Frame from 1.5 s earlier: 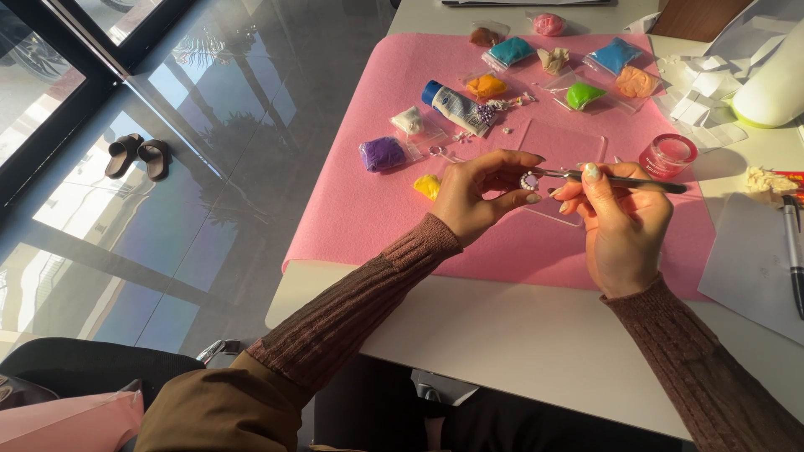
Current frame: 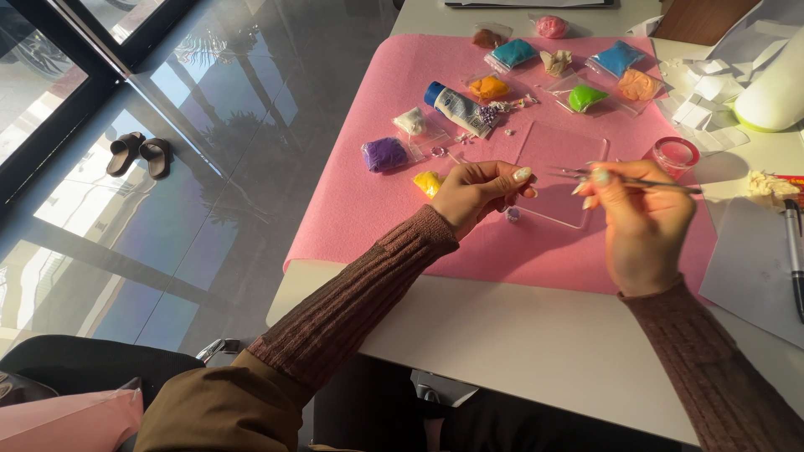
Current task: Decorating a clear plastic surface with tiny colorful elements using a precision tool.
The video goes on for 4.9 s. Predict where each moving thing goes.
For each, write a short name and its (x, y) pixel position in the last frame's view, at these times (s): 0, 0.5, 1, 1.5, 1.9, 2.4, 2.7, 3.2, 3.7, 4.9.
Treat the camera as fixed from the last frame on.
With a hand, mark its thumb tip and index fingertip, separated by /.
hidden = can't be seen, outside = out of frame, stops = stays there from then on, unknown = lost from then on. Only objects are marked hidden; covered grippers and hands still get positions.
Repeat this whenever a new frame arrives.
metal tweezers: (628, 182) (621, 187) (619, 185) (634, 181) (621, 187) (618, 187) (615, 188) (652, 177) (640, 183) (581, 192)
left hand: (525, 178)/(531, 184) (526, 184)/(544, 194) (528, 188)/(542, 196) (529, 188)/(538, 199) (528, 186)/(542, 200) (529, 186)/(539, 201) (530, 188)/(541, 198) (521, 181)/(532, 179) (515, 164)/(524, 173) (475, 169)/(484, 158)
right hand: (600, 172)/(599, 172) (590, 182)/(595, 184) (596, 179)/(598, 184) (611, 180)/(616, 180) (593, 187)/(599, 186) (594, 187)/(600, 186) (593, 185)/(599, 186) (618, 171)/(622, 174) (615, 181)/(616, 185) (567, 268)/(544, 246)

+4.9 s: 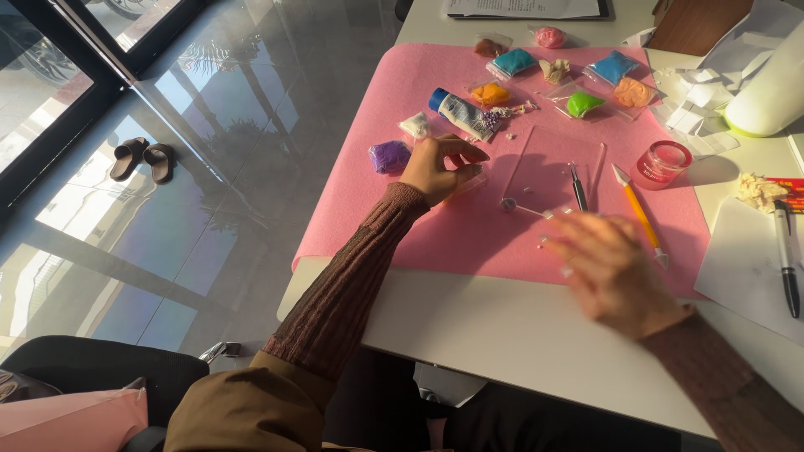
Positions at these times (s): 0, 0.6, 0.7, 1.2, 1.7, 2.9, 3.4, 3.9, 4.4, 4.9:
metal tweezers: (579, 191) (579, 191) (579, 191) (579, 191) (579, 194) (613, 177) (622, 164) (659, 150) (599, 188) (593, 226)
small round lavender ornament: (507, 205) (507, 205) (507, 205) (507, 205) (507, 205) (507, 205) (507, 205) (507, 205) (509, 196) (507, 179)
left hand: (477, 170)/(486, 160) (478, 175)/(485, 165) (476, 174)/(485, 165) (476, 175)/(486, 166) (475, 173)/(486, 164) (555, 165)/(560, 148) (559, 167)/(566, 161) (537, 157)/(539, 155) (509, 199)/(511, 193) (511, 195)/(517, 175)
right hand: (566, 265)/(543, 244) (554, 269)/(545, 248) (548, 277)/(532, 252) (559, 266)/(543, 246) (584, 198)/(608, 193) (617, 190)/(633, 193) (632, 175)/(651, 190) (659, 170)/(653, 128) (596, 200)/(575, 201) (571, 227)/(572, 235)

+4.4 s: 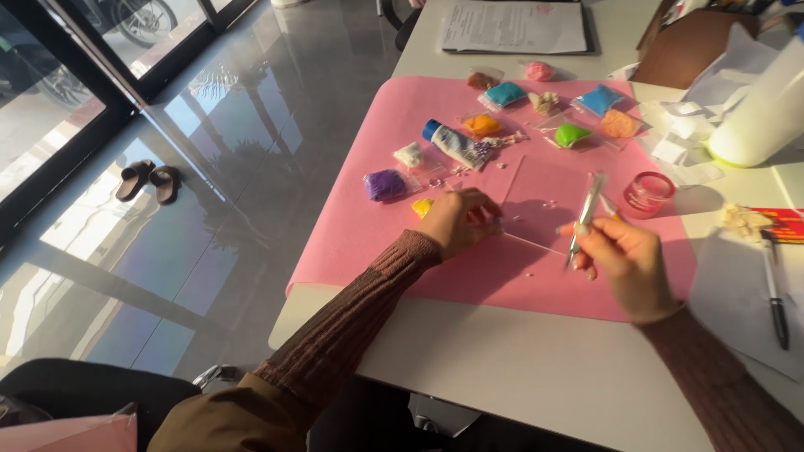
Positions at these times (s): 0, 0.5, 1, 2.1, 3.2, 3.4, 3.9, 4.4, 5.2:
metal tweezers: (584, 220) (578, 256) (624, 229) (605, 237) (599, 237) (600, 238) (589, 252) (577, 255) (616, 213)
small round lavender ornament: (496, 225) (496, 209) (504, 210) (520, 220) (523, 225) (522, 225) (523, 224) (524, 224) (505, 237)
left hand: (499, 226)/(500, 220) (500, 222)/(506, 203) (508, 212)/(515, 203) (522, 234)/(529, 207) (530, 239)/(529, 222) (530, 239)/(529, 222) (529, 240)/(524, 210) (531, 238)/(525, 206) (501, 241)/(511, 227)
right hand: (582, 231)/(561, 231) (557, 256)/(558, 264) (610, 221)/(602, 226) (585, 231)/(588, 229) (578, 231)/(581, 233) (578, 230)/(580, 233) (575, 237)/(549, 220) (562, 237)/(543, 218) (605, 211)/(601, 193)

